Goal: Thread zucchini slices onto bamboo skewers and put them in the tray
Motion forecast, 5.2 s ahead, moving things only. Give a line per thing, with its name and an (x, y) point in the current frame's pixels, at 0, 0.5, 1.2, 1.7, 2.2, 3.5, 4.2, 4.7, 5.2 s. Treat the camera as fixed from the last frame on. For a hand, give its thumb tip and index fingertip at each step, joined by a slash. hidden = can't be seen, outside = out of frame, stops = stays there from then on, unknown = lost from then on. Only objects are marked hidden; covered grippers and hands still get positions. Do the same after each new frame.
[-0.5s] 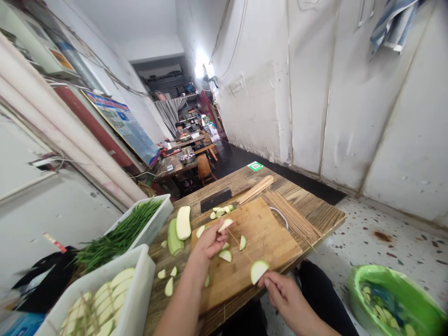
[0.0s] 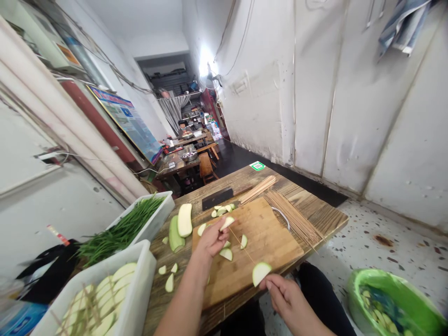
bamboo skewer: (247, 252) (246, 254) (246, 254) (247, 254) (247, 252) (249, 252) (259, 244) (265, 242) (262, 247)
half-moon zucchini slice: (261, 273) (261, 275) (261, 274) (261, 274) (260, 273) (260, 271) (261, 251) (268, 248) (265, 254)
half-moon zucchini slice: (227, 223) (227, 222) (228, 222) (229, 222) hidden (237, 226) (258, 240) (263, 237) (259, 243)
half-moon zucchini slice: (227, 245) (227, 245) (227, 245) (227, 245) (227, 245) (227, 245) (227, 245) (227, 245) (227, 230)
right hand: (264, 280)/(262, 294) (263, 283)/(260, 297) (265, 283)/(260, 298) (265, 283)/(261, 296) (264, 281)/(259, 294) (262, 279)/(256, 291) (262, 260)/(257, 270) (271, 257)/(266, 264) (268, 263)/(264, 274)

